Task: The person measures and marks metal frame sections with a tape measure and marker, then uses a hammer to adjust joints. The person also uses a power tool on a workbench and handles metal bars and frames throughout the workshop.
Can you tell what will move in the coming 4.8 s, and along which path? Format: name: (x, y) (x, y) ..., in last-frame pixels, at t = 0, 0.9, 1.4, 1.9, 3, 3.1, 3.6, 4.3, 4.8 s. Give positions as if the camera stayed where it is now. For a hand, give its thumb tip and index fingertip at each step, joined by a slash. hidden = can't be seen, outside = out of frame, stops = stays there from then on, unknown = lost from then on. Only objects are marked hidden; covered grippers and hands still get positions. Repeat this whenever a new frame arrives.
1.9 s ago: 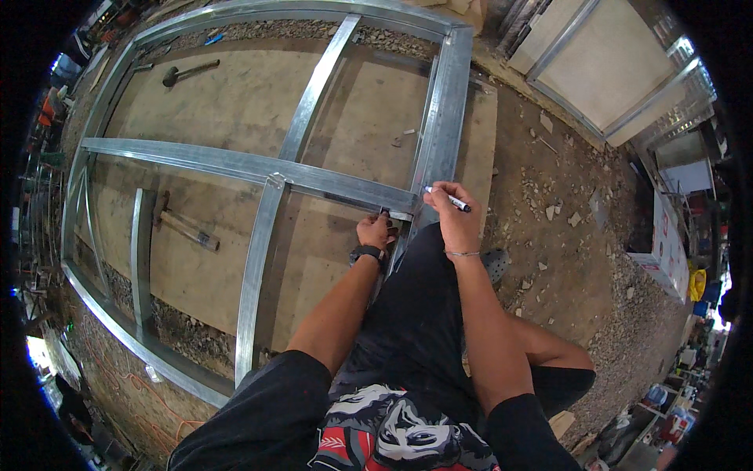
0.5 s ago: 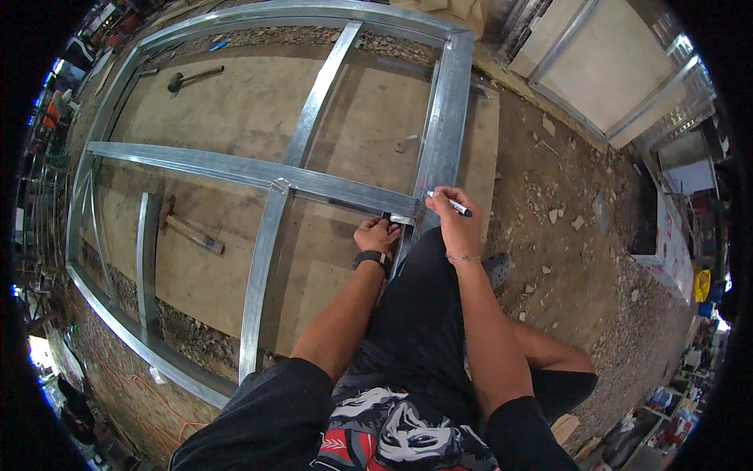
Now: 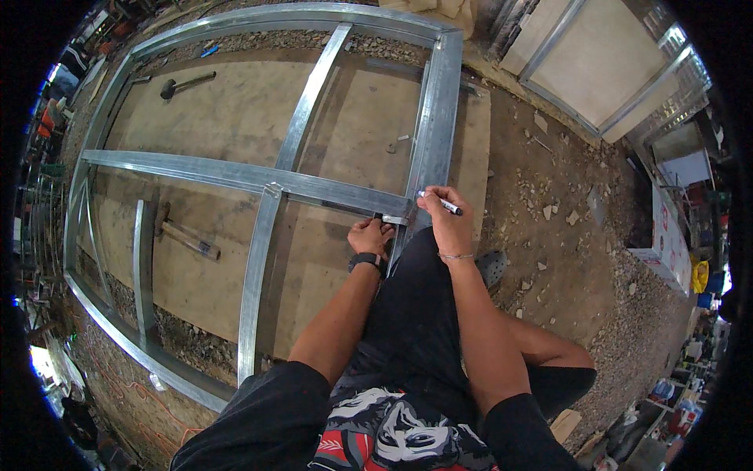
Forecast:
white marker with black end: (444, 203) (445, 204) (448, 205) (450, 202) (442, 205) (421, 208) (330, 189) stops
small metal try square with dark blade: (387, 219) (389, 220) (354, 212) (306, 204) (307, 199) (311, 198) (310, 202) (300, 201) (306, 203)
left hand: (378, 219)/(373, 218) (381, 219)/(376, 218) (340, 210)/(337, 210) (297, 197)/(296, 198) (294, 197)/(297, 196) (299, 197)/(301, 195) (296, 202)/(300, 199) (296, 217)/(278, 182) (299, 209)/(286, 174)
right hand: (428, 193)/(426, 192) (430, 193)/(428, 192) (430, 193)/(428, 192) (434, 192)/(432, 191) (419, 193)/(419, 192) (396, 201)/(402, 191) (313, 209)/(326, 178) stops

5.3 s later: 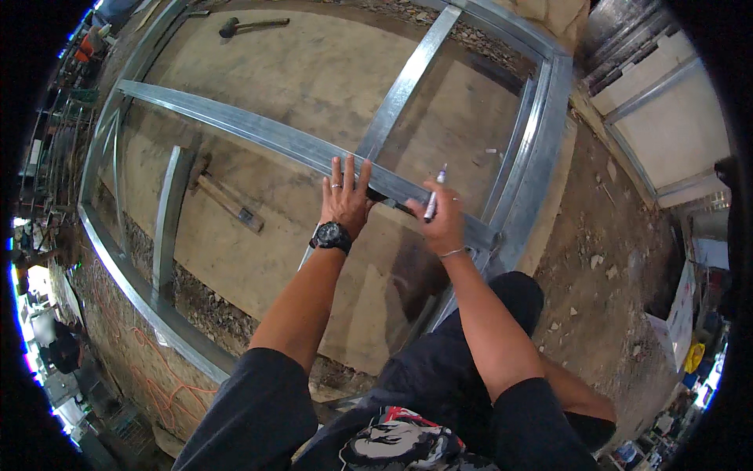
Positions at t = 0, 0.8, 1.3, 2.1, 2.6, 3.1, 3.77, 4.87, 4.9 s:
white marker with black end: (434, 197) (442, 212) (457, 218) (484, 220) (523, 234) (508, 229) (517, 235) (514, 230) (510, 226)
left hand: (368, 203)/(366, 161) (372, 203)/(339, 162) (369, 201)/(336, 160) (371, 201)/(336, 160) (369, 201)/(335, 161) stops
right hand: (414, 199)/(432, 182) (428, 208)/(439, 188) (450, 205)/(455, 192) (478, 205)/(476, 202) (513, 214)/(514, 217) (499, 210)/(501, 214) (514, 215)/(510, 219) (507, 210)/(504, 210) (498, 208)/(500, 205)

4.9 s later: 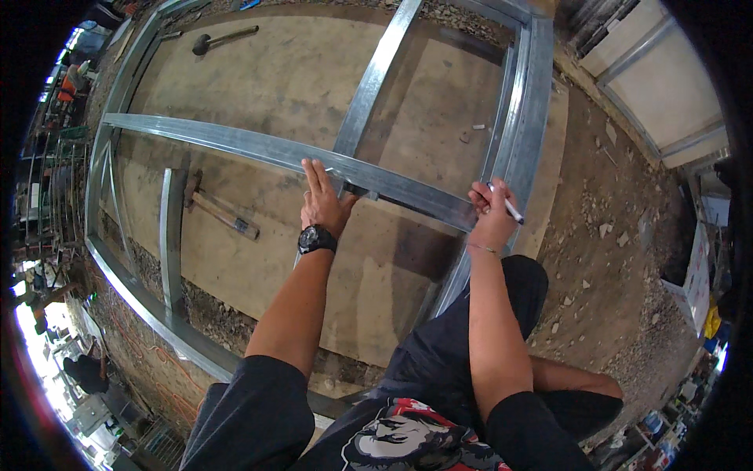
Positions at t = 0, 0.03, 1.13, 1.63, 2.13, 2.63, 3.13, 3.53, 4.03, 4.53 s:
white marker with black end: (507, 205) (502, 201) (426, 179) (430, 180) (436, 181) (436, 175) (464, 190) (457, 191) (453, 193) (425, 182)
right hand: (497, 185)/(495, 185) (487, 183)/(489, 180) (411, 200)/(425, 160) (413, 201)/(427, 161) (417, 202)/(431, 163) (415, 201)/(429, 159) (453, 216)/(457, 173) (444, 212)/(445, 173) (443, 213)/(442, 176) (417, 206)/(415, 165)

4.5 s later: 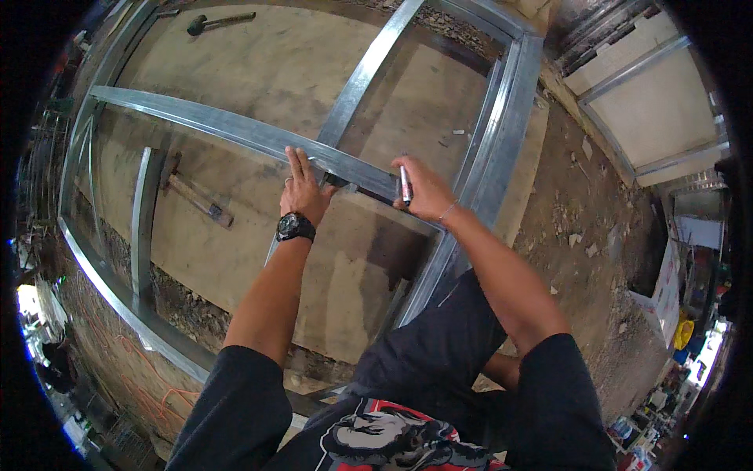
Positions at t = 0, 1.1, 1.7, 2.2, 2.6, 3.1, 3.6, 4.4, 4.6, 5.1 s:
white marker with black end: (405, 183) (576, 280) (567, 287) (553, 270) (553, 272) (544, 271) (548, 271) (547, 268) (544, 266) (514, 215)
small metal try square with dark blade: (344, 185) (366, 188) (443, 226) (438, 224) (439, 222) (436, 223) (437, 222) (434, 223) stops
left hand: (332, 189)/(298, 150) (360, 196)/(362, 185) (439, 233)/(437, 226) (435, 235)/(434, 225) (429, 235)/(433, 224) (441, 236)/(435, 224) (453, 233)/(428, 218) (448, 233)/(422, 213) stops
right hand: (395, 206)/(396, 165) (566, 266)/(582, 250) (560, 274)/(573, 258) (541, 257)/(555, 240) (542, 260)/(554, 242) (535, 259)/(548, 242) (537, 259)/(549, 241) (537, 255)/(548, 239) (535, 252)/(546, 236) (501, 209)/(497, 202)

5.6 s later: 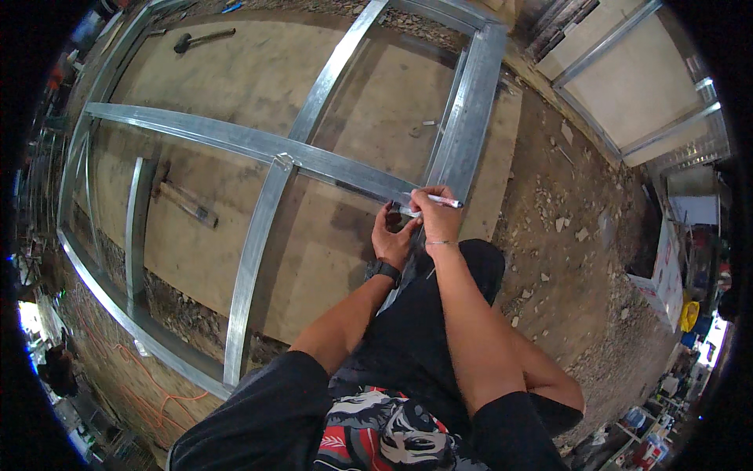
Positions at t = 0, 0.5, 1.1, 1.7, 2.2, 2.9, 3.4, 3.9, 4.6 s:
white marker with black end: (437, 199) (426, 218) (424, 223) (425, 225) (425, 226) (424, 224) (425, 224) (423, 223) (456, 217)
small metal try square with dark blade: (400, 208) (396, 214) (395, 215) (394, 217) (394, 217) (394, 217) (393, 216) (392, 215) (377, 202)
right hand: (415, 191)/(423, 190) (408, 207)/(415, 212) (406, 210)/(413, 216) (407, 212)/(413, 217) (407, 213)/(413, 217) (407, 210)/(414, 215) (407, 212)/(414, 216) (407, 209)/(413, 215) (437, 202)/(443, 208)

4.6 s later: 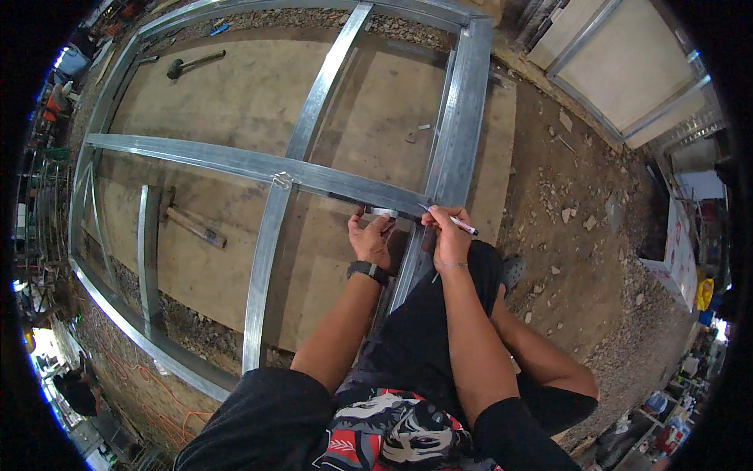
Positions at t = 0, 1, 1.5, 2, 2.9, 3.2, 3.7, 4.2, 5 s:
white marker with black end: (454, 220) (453, 222) (434, 220) (409, 215) (410, 217) (411, 218) (435, 218) (442, 209) (396, 216)
left hand: (387, 215)/(364, 209) (372, 208)/(374, 210) (370, 207)/(373, 208) (370, 208)/(372, 208) (369, 208)/(371, 211) (368, 208)/(371, 210) (369, 210)/(373, 208) (366, 212)/(371, 212) (372, 219)/(376, 216)
right hand: (434, 207)/(441, 212) (435, 207)/(441, 211) (413, 211)/(423, 200) (394, 218)/(402, 191) (398, 218)/(405, 194) (397, 218)/(406, 192) (419, 210)/(428, 194) (426, 195)/(427, 191) (376, 209)/(384, 212)

